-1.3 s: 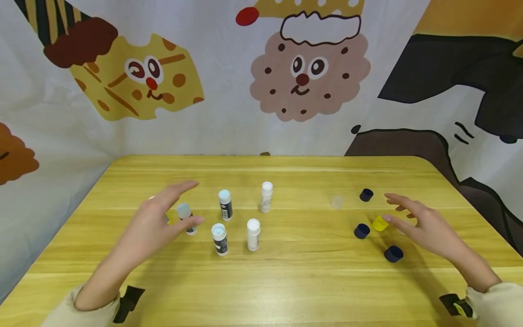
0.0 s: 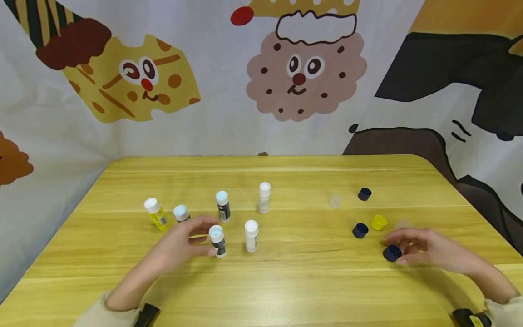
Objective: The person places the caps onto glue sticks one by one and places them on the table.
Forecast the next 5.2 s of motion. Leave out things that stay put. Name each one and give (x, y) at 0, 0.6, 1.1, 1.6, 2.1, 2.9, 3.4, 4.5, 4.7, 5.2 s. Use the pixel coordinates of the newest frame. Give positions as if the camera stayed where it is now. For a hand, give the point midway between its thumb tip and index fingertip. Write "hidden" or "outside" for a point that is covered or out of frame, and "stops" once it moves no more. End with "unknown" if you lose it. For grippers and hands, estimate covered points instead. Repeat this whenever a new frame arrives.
dark blue glue stick: (217, 242) (218, 241) (216, 240) (213, 229) (218, 218) (226, 201) (234, 199) (264, 206) stops
dark blue cap: (392, 253) (392, 254) (392, 249) (389, 223) (372, 204) (346, 193) (331, 193) (291, 200) stops
left hand: (220, 238) (223, 238) (221, 236) (221, 226) (228, 216) (238, 203) (246, 200) (276, 209) stops
right hand: (395, 249) (394, 255) (394, 249) (389, 224) (372, 207) (342, 194) (326, 195) (289, 203) stops

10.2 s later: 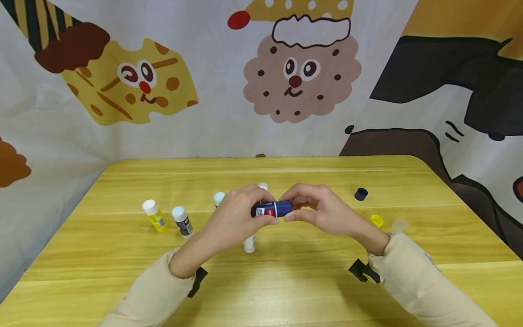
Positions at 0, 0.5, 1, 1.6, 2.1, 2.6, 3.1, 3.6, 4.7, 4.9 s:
dark blue glue stick: (266, 210) (263, 209) (262, 210) (261, 207) (265, 197) (283, 192) (310, 184) (326, 181) (370, 169) (378, 169)
dark blue cap: (284, 208) (282, 208) (280, 209) (280, 205) (292, 193) (308, 186) (332, 176) (348, 170) (388, 157) (395, 157)
left hand: (277, 215) (274, 214) (273, 216) (274, 211) (264, 200) (250, 195) (240, 195) (233, 201) (224, 206) (223, 207)
right hand: (285, 211) (282, 211) (281, 212) (282, 209) (294, 197) (310, 189) (334, 178) (350, 170) (391, 155) (399, 154)

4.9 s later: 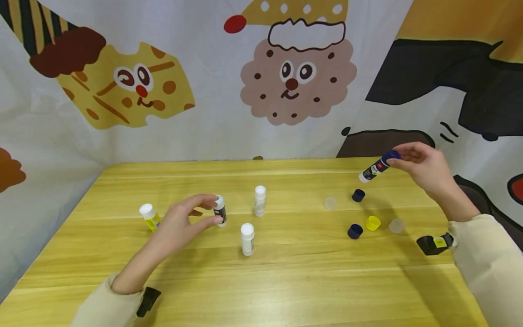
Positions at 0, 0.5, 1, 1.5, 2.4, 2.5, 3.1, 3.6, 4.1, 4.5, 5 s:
dark blue glue stick: (374, 170) (385, 171) (395, 176) (396, 178) (394, 179) (393, 179) stops
dark blue cap: (391, 158) (401, 161) (408, 165) (409, 167) (405, 168) (404, 168) (401, 166) stops
left hand: (220, 209) (211, 206) (196, 200) (169, 194) (133, 196) (132, 197) (134, 202) (138, 206) (140, 207) (144, 208) (147, 209)
right hand: (395, 155) (403, 158) (411, 162) (412, 164) (410, 165) (410, 165) (406, 164) (403, 164) (404, 167) (413, 165) (413, 166)

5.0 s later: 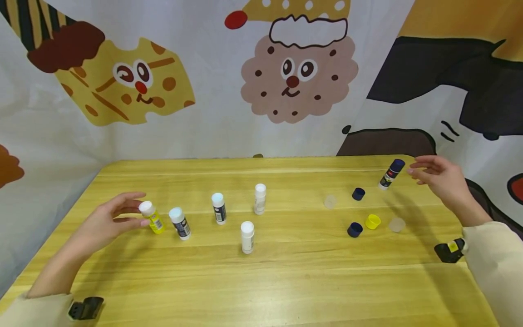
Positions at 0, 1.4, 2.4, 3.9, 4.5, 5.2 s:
yellow glue stick: (152, 218) (152, 217) (152, 218) (143, 206) (164, 208) (195, 213)
yellow cap: (373, 222) (373, 222) (373, 223) (366, 208) (356, 195) (339, 194)
left hand: (146, 207) (152, 210) (154, 215) (144, 203) (168, 204) (204, 206)
right hand: (413, 165) (377, 212) (378, 221) (370, 207) (359, 193) (342, 195)

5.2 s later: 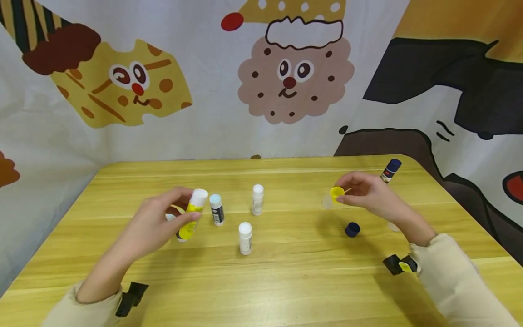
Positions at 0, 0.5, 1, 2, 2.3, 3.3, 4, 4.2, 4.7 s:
yellow glue stick: (192, 214) (208, 215) (218, 207) (235, 194) (237, 197) (246, 196) (251, 197) stops
yellow cap: (337, 194) (325, 195) (317, 191) (299, 189) (293, 190) (282, 192) (276, 193) stops
left hand: (201, 207) (217, 208) (228, 202) (243, 196) (245, 201) (254, 201) (260, 203) stops
right hand: (339, 195) (327, 197) (318, 193) (297, 191) (290, 193) (279, 195) (272, 199) stops

